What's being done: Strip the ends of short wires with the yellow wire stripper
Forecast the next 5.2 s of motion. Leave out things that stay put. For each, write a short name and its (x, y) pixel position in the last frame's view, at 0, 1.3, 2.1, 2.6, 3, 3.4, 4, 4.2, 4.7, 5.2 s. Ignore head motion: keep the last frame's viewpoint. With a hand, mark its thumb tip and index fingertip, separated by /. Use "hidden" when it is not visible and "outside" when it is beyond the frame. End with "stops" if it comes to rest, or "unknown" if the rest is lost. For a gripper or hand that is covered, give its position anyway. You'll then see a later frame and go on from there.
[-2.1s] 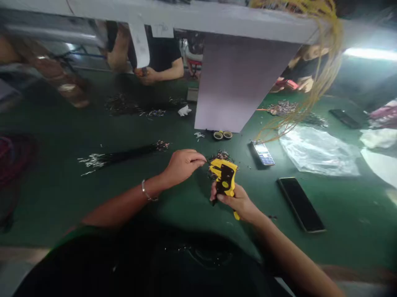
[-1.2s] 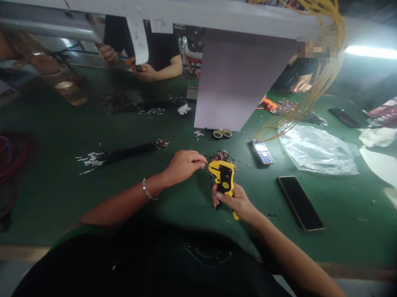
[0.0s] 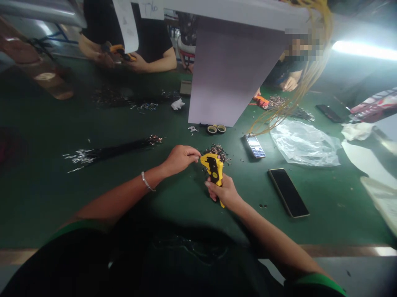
yellow wire stripper: (214, 171) (230, 166) (232, 166) (224, 172) (225, 173) (222, 173) (223, 174) (222, 175) (218, 174) (216, 173)
short black wire: (200, 158) (214, 177) (205, 162) (206, 159) (207, 160) (204, 161) (205, 161) (205, 161) (203, 160) (201, 159)
left hand: (197, 157)/(201, 159) (211, 176)/(214, 183) (201, 162)/(204, 167) (202, 160)/(205, 162) (202, 161)/(206, 163) (203, 162)/(206, 163) (201, 161)/(205, 165) (200, 161)/(205, 165) (199, 160)/(203, 163) (197, 159)/(202, 162)
right hand: (205, 183)/(212, 181) (216, 178)/(218, 174) (220, 181)/(220, 174) (216, 193)/(212, 184) (215, 191)/(212, 186) (214, 193)/(212, 186) (214, 191)/(214, 187) (214, 190)/(214, 187) (209, 187)/(213, 185) (207, 185)/(213, 183)

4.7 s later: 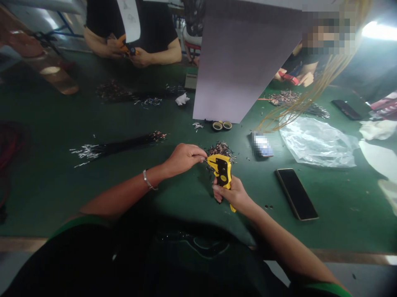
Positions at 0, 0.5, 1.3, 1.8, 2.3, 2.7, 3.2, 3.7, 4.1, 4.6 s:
yellow wire stripper: (223, 172) (220, 171) (236, 165) (241, 164) (238, 164) (242, 165) (247, 161) (233, 164) stops
short black wire: (207, 158) (204, 157) (207, 157) (215, 171) (215, 172) (217, 174) (213, 169) (208, 155) (208, 154) (214, 149)
left hand: (203, 157)/(207, 160) (200, 157)/(206, 159) (204, 156)/(206, 160) (212, 171)/(210, 176) (213, 173)/(212, 177) (213, 175)/(212, 179) (211, 168)/(211, 173) (205, 156)/(208, 158) (206, 156)/(207, 158) (212, 152)/(213, 156)
right hand: (212, 186)/(217, 183) (210, 183)/(217, 182) (225, 181)/(224, 173) (225, 177)/(228, 171) (225, 176)/(226, 172) (226, 176)/(228, 171) (231, 171)/(234, 167) (220, 180)/(223, 168) (220, 181)/(219, 166) (224, 180)/(222, 166)

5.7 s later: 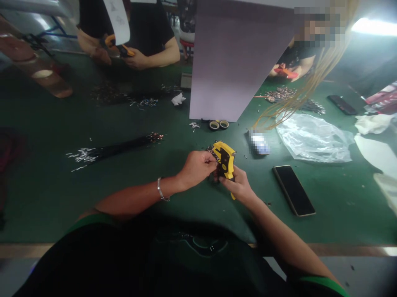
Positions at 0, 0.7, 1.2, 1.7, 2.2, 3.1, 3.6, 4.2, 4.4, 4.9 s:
yellow wire stripper: (226, 163) (221, 162) (220, 161) (229, 162) (228, 168) (226, 170) (220, 171) (220, 167) (220, 167) (217, 164)
short black wire: (216, 163) (214, 164) (213, 162) (209, 150) (210, 151) (209, 153) (206, 152) (205, 149) (206, 149) (200, 148)
left hand: (214, 164)/(215, 170) (214, 165)/(212, 170) (213, 163)/(215, 167) (208, 152)/(210, 151) (208, 154)/(211, 153) (207, 156)/(210, 156) (203, 152)/(205, 153) (203, 149)/(205, 150) stops
right hand: (220, 179)/(218, 177) (215, 176)/(219, 176) (214, 174)/(218, 174) (223, 181)/(222, 172) (222, 188)/(217, 178) (219, 188)/(219, 185) (214, 188)/(216, 183) (215, 186)/(217, 180) stops

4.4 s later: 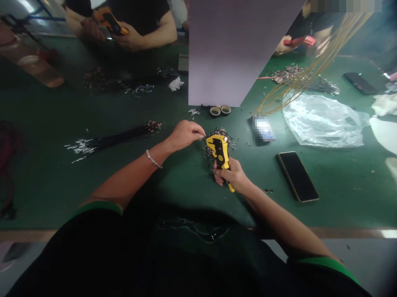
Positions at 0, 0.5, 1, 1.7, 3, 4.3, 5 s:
yellow wire stripper: (220, 154) (216, 151) (235, 146) (245, 143) (244, 144) (227, 157) (226, 158)
short black wire: (205, 136) (199, 136) (207, 134) (220, 154) (215, 162) (204, 146) (204, 147)
left hand: (202, 136)/(204, 137) (200, 135)/(202, 136) (202, 135)/(207, 137) (218, 152)/(220, 157) (214, 162)/(215, 164) (200, 147)/(202, 145) (200, 147)/(202, 146)
right hand: (215, 172)/(218, 166) (215, 172)/(216, 165) (226, 165)/(225, 157) (230, 162)/(231, 153) (229, 165)/(230, 156) (224, 182)/(216, 174) (222, 180)/(218, 176)

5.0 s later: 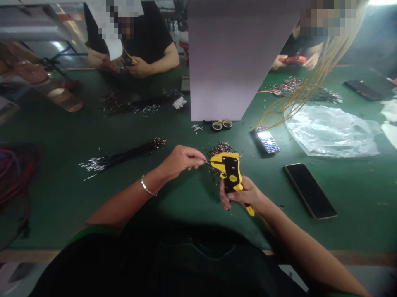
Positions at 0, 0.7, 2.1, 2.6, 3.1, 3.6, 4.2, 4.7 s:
yellow wire stripper: (231, 174) (226, 175) (223, 172) (225, 171) (223, 167) (231, 167) (236, 164) (243, 162)
short black wire: (208, 163) (207, 159) (206, 156) (209, 156) (208, 154) (207, 154) (207, 155) (207, 149)
left hand: (204, 163)/(206, 162) (204, 160)/(206, 160) (206, 157)/(208, 156) (207, 157)/(210, 156) (207, 155)/(209, 154) (205, 155)/(207, 155) (205, 156)/(208, 156) (204, 151)/(206, 149)
right hand: (228, 198)/(224, 192) (219, 193)/(222, 188) (220, 193)/(221, 185) (222, 191)/(222, 185) (222, 187)/(224, 181) (227, 188)/(226, 179) (232, 186)/(228, 175) (238, 183)/(233, 171)

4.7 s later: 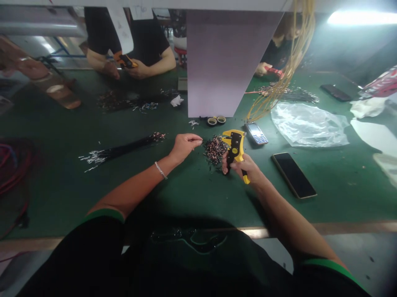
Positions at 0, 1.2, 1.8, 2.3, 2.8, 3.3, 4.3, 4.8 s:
yellow wire stripper: (235, 148) (229, 151) (227, 149) (222, 151) (225, 151) (230, 151) (231, 161) (227, 166)
short black wire: (203, 140) (194, 141) (194, 144) (194, 143) (193, 140) (140, 140) (151, 135) (168, 147)
left hand: (201, 142)/(202, 140) (192, 144)/(193, 142) (193, 145)/(193, 144) (193, 144)/(193, 144) (191, 141)/(191, 141) (137, 140)/(138, 138) (148, 137)/(150, 136) (165, 150)/(167, 148)
right hand: (232, 166)/(227, 157) (225, 168)/(219, 157) (222, 166)/(218, 156) (221, 170)/(218, 159) (222, 169)/(218, 159) (227, 166)/(223, 158) (224, 177)/(221, 169) (221, 183)/(217, 174)

